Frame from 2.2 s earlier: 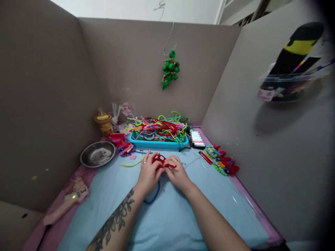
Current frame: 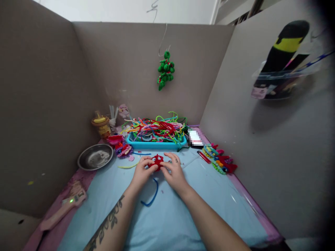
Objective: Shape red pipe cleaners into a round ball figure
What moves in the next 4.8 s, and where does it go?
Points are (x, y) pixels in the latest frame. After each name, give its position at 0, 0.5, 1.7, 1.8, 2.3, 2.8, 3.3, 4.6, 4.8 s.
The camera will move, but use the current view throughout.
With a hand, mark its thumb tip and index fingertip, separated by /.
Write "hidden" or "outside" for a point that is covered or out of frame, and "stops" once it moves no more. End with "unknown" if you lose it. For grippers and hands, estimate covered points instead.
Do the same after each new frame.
red pipe cleaner ball: (157, 162) (159, 163) (155, 162) (156, 163) (158, 168) (157, 163) (159, 169) (161, 164) (160, 163)
left hand: (157, 165)/(155, 167) (158, 167)/(157, 168) (156, 166)/(157, 167) (155, 166)/(157, 168) (161, 171)/(160, 173) (161, 171)/(161, 173) (158, 170)/(157, 161) (158, 162)/(155, 154) (163, 170)/(156, 154)
right hand: (163, 167)/(158, 165) (162, 167)/(162, 171) (160, 170)/(159, 174) (158, 173)/(158, 175) (161, 169)/(160, 170) (162, 166)/(160, 170) (163, 166)/(163, 169) (165, 162)/(166, 163) (164, 163)/(164, 163)

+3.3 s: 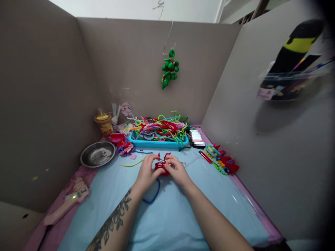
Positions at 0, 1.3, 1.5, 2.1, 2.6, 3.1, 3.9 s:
red pipe cleaner ball: (162, 167) (164, 163) (162, 161) (156, 159) (159, 159) (162, 164) (160, 166)
left hand: (161, 168)/(159, 159) (161, 161)/(157, 153) (166, 168)/(158, 152) (159, 162)/(153, 151) (159, 165)/(154, 148) (166, 174)/(165, 156) (166, 173)/(167, 160)
right hand: (165, 164)/(166, 168) (168, 161)/(169, 162) (167, 161)/(167, 162) (168, 161)/(168, 159) (165, 163)/(165, 164) (167, 162)/(166, 163) (165, 166)/(163, 166)

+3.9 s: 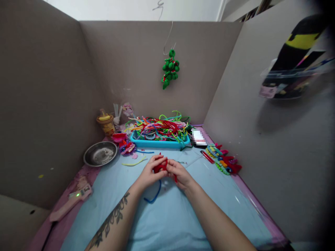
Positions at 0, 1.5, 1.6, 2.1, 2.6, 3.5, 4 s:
red pipe cleaner ball: (161, 166) (158, 163) (158, 163) (159, 165) (161, 166) (158, 159) (160, 161)
left hand: (167, 173)/(168, 159) (158, 160)/(157, 155) (158, 159)/(158, 155) (161, 164)/(161, 154) (163, 165)/(163, 155) (163, 169)/(155, 147) (161, 171)/(158, 151)
right hand: (166, 166)/(163, 166) (162, 165)/(165, 167) (162, 166)/(165, 169) (165, 165)/(165, 167) (165, 164)/(167, 167) (165, 165)/(165, 166) (169, 160)/(165, 158)

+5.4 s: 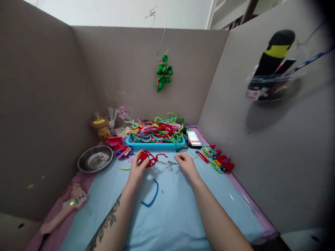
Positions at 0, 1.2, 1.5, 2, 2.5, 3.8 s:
red pipe cleaner ball: (147, 159) (139, 155) (138, 155) (139, 156) (146, 159) (149, 161)
small metal scissors: (167, 165) (157, 171) (156, 181) (159, 170) (159, 174) (160, 175)
left hand: (149, 158)/(143, 150) (140, 154)/(134, 148) (136, 154)/(131, 149) (139, 154)/(135, 149) (146, 156)/(143, 150) (148, 158)/(146, 151)
right hand: (176, 157)/(175, 159) (166, 168)/(163, 169) (162, 173)/(160, 174) (166, 167)/(163, 169) (157, 184)/(161, 184) (160, 185)/(157, 187)

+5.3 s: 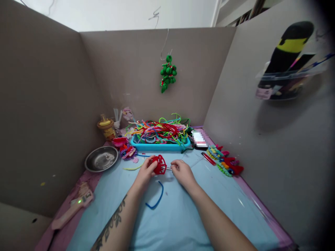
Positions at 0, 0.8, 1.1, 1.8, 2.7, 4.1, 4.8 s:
red pipe cleaner ball: (159, 165) (153, 161) (160, 165) (160, 164) (164, 165) (162, 163) (149, 159)
left hand: (157, 161)/(156, 156) (150, 158)/(148, 154) (157, 162)/(154, 155) (163, 171)/(155, 152) (160, 173)/(156, 151) (158, 162)/(150, 152) (147, 159)/(143, 154)
right hand: (173, 166)/(170, 165) (170, 164)/(170, 166) (168, 165)/(167, 167) (168, 164)/(166, 162) (172, 174)/(163, 164) (170, 164)/(169, 157) (179, 138)/(179, 138)

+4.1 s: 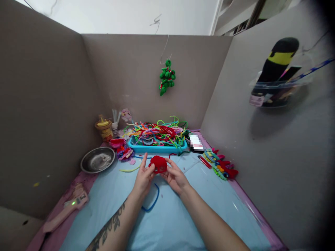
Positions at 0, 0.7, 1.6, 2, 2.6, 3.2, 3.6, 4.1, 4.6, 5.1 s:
red pipe cleaner ball: (159, 165) (146, 161) (144, 162) (146, 160) (154, 160) (156, 165) stops
long red pipe cleaner: hidden hidden (165, 98) (162, 154) (171, 163) (169, 166) (169, 168) stops
left hand: (155, 164)/(147, 154) (144, 161)/(140, 156) (141, 161)/(138, 156) (144, 160)/(141, 154) (150, 162)/(149, 155) (153, 165)/(151, 158) (154, 166)/(151, 157) (154, 165)/(152, 160) stops
right hand: (167, 166)/(166, 160) (176, 141)/(176, 141) (166, 88)/(163, 84) (165, 151)/(162, 154) (173, 165)/(171, 165) (169, 167)/(167, 166) (167, 167)/(164, 169) stops

